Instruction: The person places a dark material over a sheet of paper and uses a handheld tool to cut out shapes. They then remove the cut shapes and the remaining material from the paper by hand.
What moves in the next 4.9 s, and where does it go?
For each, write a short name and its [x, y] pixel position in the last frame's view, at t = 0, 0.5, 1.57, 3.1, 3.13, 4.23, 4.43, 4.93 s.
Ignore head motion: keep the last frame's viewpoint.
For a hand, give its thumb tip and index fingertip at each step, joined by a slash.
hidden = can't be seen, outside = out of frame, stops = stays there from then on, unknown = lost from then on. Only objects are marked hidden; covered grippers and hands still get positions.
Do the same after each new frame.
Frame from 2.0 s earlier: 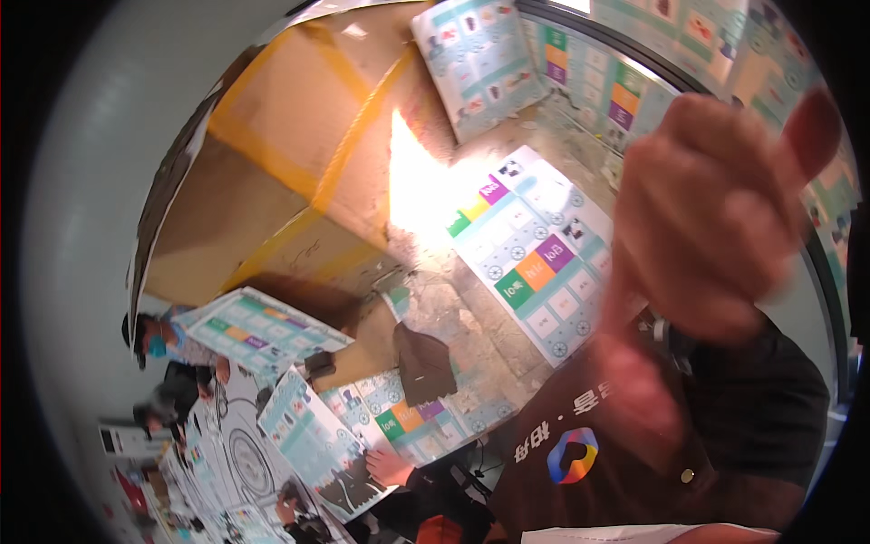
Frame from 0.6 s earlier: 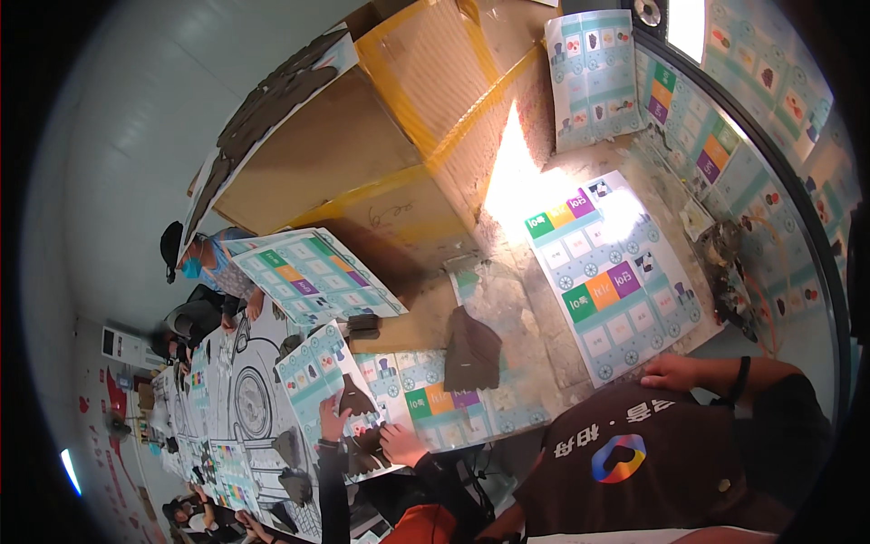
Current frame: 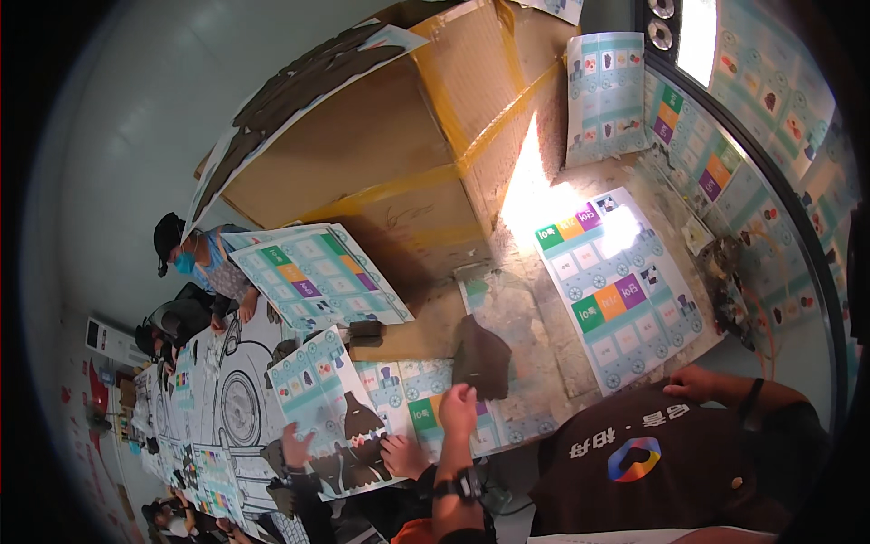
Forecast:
stack of dark brown fabric pieces: [481, 359] [483, 359] [649, 321] [633, 290] [633, 291] stops
left hand: [471, 396]/[460, 391] [473, 373]/[454, 368] [610, 347]/[602, 334] [625, 321]/[604, 306] [625, 321]/[604, 306] [615, 334]/[596, 315] stops
right hand: [664, 395]/[673, 394] [667, 390]/[675, 391] [696, 390]/[701, 390] [628, 313]/[622, 300] stops

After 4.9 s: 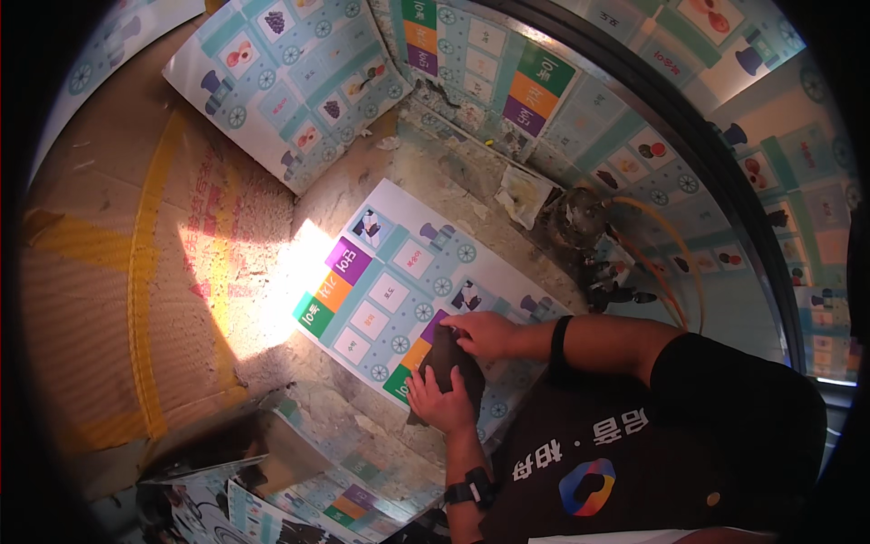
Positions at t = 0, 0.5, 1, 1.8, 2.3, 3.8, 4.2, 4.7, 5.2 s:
right hand: [461, 341]/[445, 324] [475, 363]/[446, 359] [475, 364]/[449, 362] [478, 369]/[449, 369] unknown

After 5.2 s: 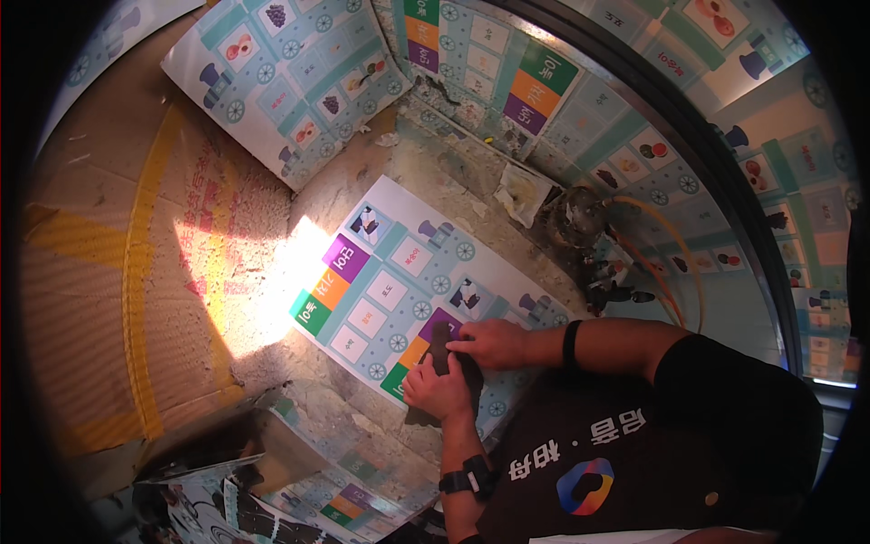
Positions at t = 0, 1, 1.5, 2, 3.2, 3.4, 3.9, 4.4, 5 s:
left hand: [451, 357]/[429, 356] [451, 356]/[429, 355] [451, 354]/[430, 355] [452, 355]/[430, 354] [459, 349]/[431, 351] [460, 351]/[424, 351] [466, 392]/[418, 383] [461, 387]/[421, 382] [456, 383]/[434, 383]
right hand: [475, 355]/[452, 347] [470, 351]/[451, 345] [470, 348]/[450, 345] [469, 350]/[449, 343] [470, 347]/[449, 324] [470, 346]/[450, 324] [472, 367]/[448, 360] [460, 371]/[438, 367] [458, 373]/[440, 367]

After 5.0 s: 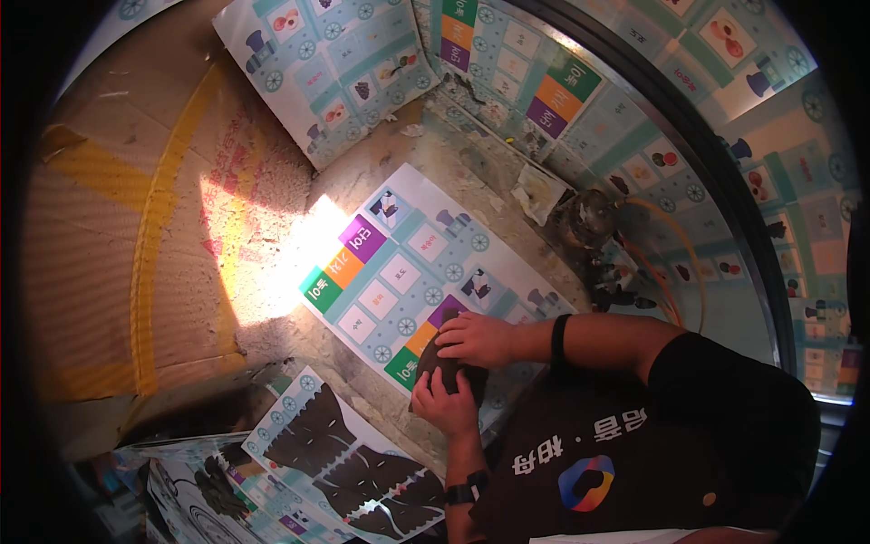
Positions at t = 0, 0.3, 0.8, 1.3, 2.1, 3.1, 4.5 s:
right hand: [462, 362]/[445, 355] [462, 362]/[443, 355] [462, 358]/[444, 353] [473, 356]/[452, 359] [478, 351]/[457, 346] unknown

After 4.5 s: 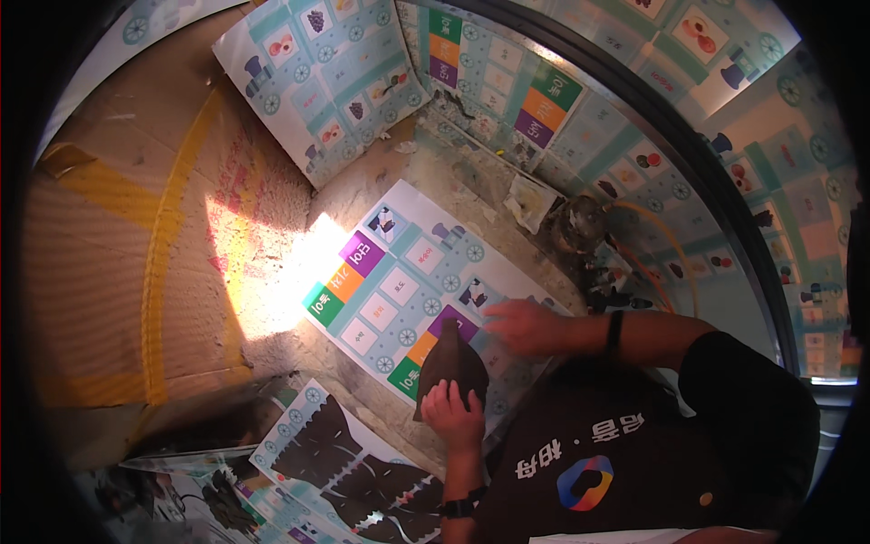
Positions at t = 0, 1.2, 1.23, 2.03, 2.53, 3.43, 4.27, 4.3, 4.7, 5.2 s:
handheld spray gun with hose: [618, 302] [555, 311] [549, 318] [487, 358] [497, 330] [498, 366] [507, 326] [505, 332] [505, 337] [503, 365]
left hand: [472, 390]/[450, 382] [487, 401]/[458, 374] [487, 400]/[458, 374] [483, 397]/[458, 369] [480, 396]/[457, 368] [480, 400]/[458, 371] [476, 396]/[456, 371] [476, 396]/[456, 370] [471, 393]/[457, 372] [447, 377]/[417, 362]
right hand: [511, 340]/[493, 330] [570, 313]/[557, 309] [561, 326]/[551, 328] [504, 376]/[501, 364] [511, 354]/[510, 341] [518, 384]/[509, 374] [523, 346]/[518, 334] [524, 350]/[519, 337] [522, 355]/[516, 341] [525, 386]/[513, 374]

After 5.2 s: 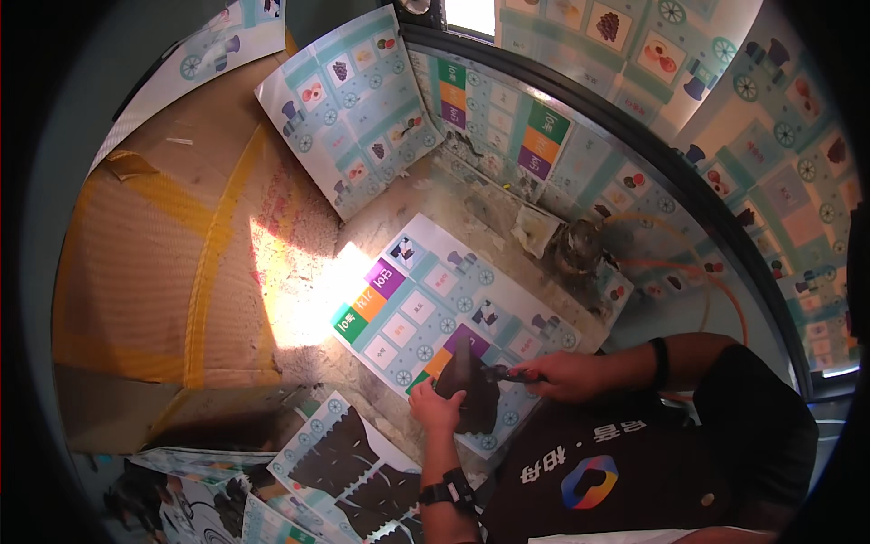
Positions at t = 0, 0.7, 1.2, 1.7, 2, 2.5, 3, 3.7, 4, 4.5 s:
stack of dark brown fabric pieces: [469, 388] [469, 386] [469, 385] [472, 387] [481, 386] [379, 448] [298, 531] [304, 524] stops
handheld spray gun with hose: [510, 373] [500, 385] [502, 386] [555, 326] [558, 319] [567, 307] [566, 302] [564, 302] [551, 310] [549, 316]
left hand: [461, 393]/[433, 379] [465, 393]/[435, 383] [465, 393]/[436, 382] [468, 391]/[439, 383] [478, 388]/[458, 374] [391, 467]/[373, 465] [293, 543]/outside [402, 494]/[395, 498] [446, 472]/[429, 475] [441, 468]/[425, 471]
right hand: [530, 391]/[519, 382] [520, 399]/[512, 393] [522, 399]/[514, 391] [562, 342]/[557, 328] [574, 337]/[569, 320] [578, 322]/[566, 305] [578, 316]/[567, 302] [575, 315]/[566, 301] [565, 320]/[562, 310] [563, 326]/[558, 315]

